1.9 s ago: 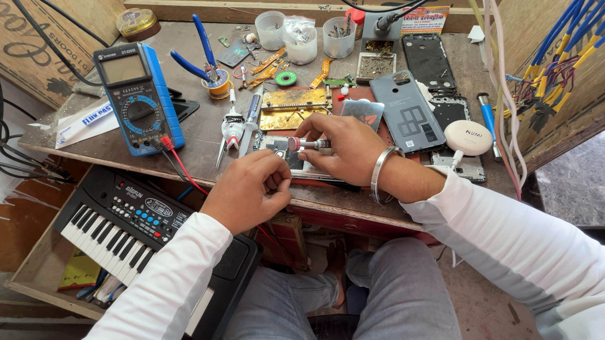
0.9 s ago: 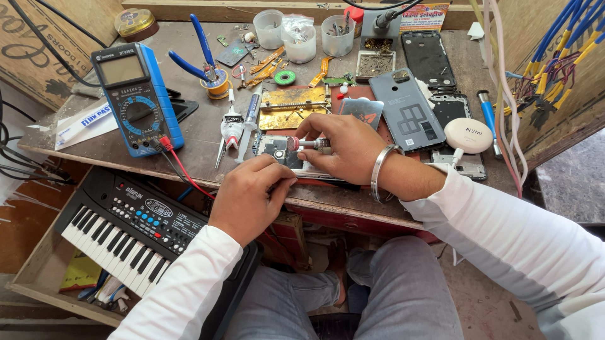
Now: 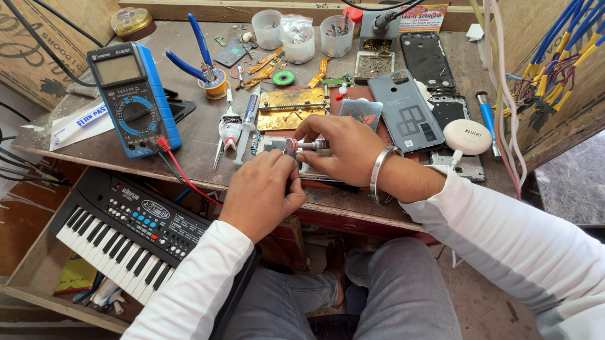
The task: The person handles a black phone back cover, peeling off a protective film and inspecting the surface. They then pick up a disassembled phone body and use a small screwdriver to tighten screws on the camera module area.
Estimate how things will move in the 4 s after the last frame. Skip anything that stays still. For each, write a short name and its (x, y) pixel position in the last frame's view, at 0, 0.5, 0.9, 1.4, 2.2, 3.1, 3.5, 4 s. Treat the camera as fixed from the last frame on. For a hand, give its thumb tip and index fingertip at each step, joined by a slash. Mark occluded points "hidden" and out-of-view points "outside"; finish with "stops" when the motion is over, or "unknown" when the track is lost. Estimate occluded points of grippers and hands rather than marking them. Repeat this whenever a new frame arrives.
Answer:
small silver screwdriver with pink cap: (307, 145) (307, 145) (308, 145) (308, 146) (305, 149) (303, 145) (298, 151) (291, 152)
left hand: (296, 181)/(289, 174) (296, 211)/(286, 205) (298, 208)/(305, 193) (275, 170)/(262, 151) (260, 162)/(265, 142) stops
right hand: (302, 157)/(301, 138) (301, 158)/(301, 138) (301, 157)/(302, 138) (301, 159)/(301, 140) (300, 175)/(299, 147) (294, 168)/(298, 143) (296, 175)/(286, 153) (287, 175)/(290, 154)

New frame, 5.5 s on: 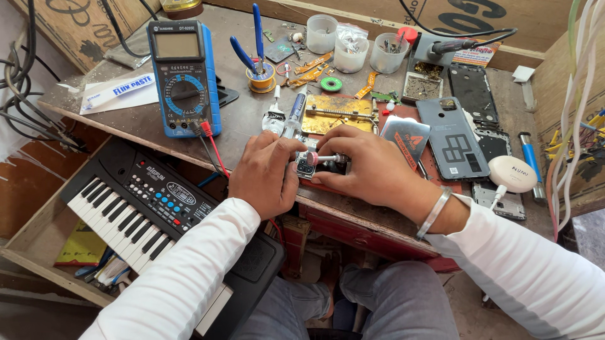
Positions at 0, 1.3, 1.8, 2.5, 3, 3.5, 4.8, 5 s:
small silver screwdriver with pink cap: (326, 159) (321, 160) (322, 156) (317, 157) (363, 135) (372, 104) (341, 126) (336, 130)
left hand: (290, 165)/(299, 146) (291, 164)/(299, 148) (289, 165)/(298, 148) (288, 165)/(296, 147) (292, 164)/(301, 150) (306, 170)/(302, 157) (308, 185)/(302, 160) (308, 184)/(302, 159)
right hand: (317, 181)/(322, 159) (311, 179)/(322, 156) (314, 180)/(323, 157) (306, 179)/(320, 156) (349, 135)/(345, 143) (380, 117)/(364, 101) (343, 143)/(343, 91) (325, 143)/(332, 101)

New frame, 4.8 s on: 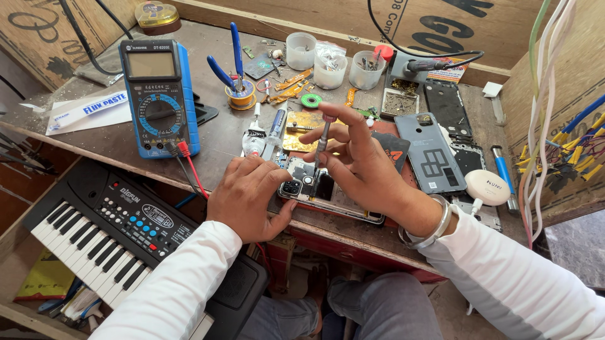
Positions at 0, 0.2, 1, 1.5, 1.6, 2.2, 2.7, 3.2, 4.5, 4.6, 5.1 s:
small silver screwdriver with pink cap: (322, 144) (317, 148) (315, 153) (313, 146) (313, 145) (310, 149) (312, 142) stops
left hand: (291, 202)/(285, 177) (291, 201)/(284, 176) (280, 178)/(278, 163) (288, 159)/(278, 162) (288, 157)/(278, 159) (280, 155)/(273, 150) (275, 176)/(263, 181) (274, 175)/(269, 167) (278, 163)/(286, 157) (280, 168)/(287, 158) (285, 159)/(285, 157)
right hand: (325, 159)/(323, 109) (307, 160)/(312, 119) (311, 151)/(309, 123) (304, 159)/(306, 126) (302, 160)/(303, 127) (299, 161)/(299, 125) (299, 159)/(302, 117) (297, 160)/(303, 117) (301, 160)/(304, 118) stops

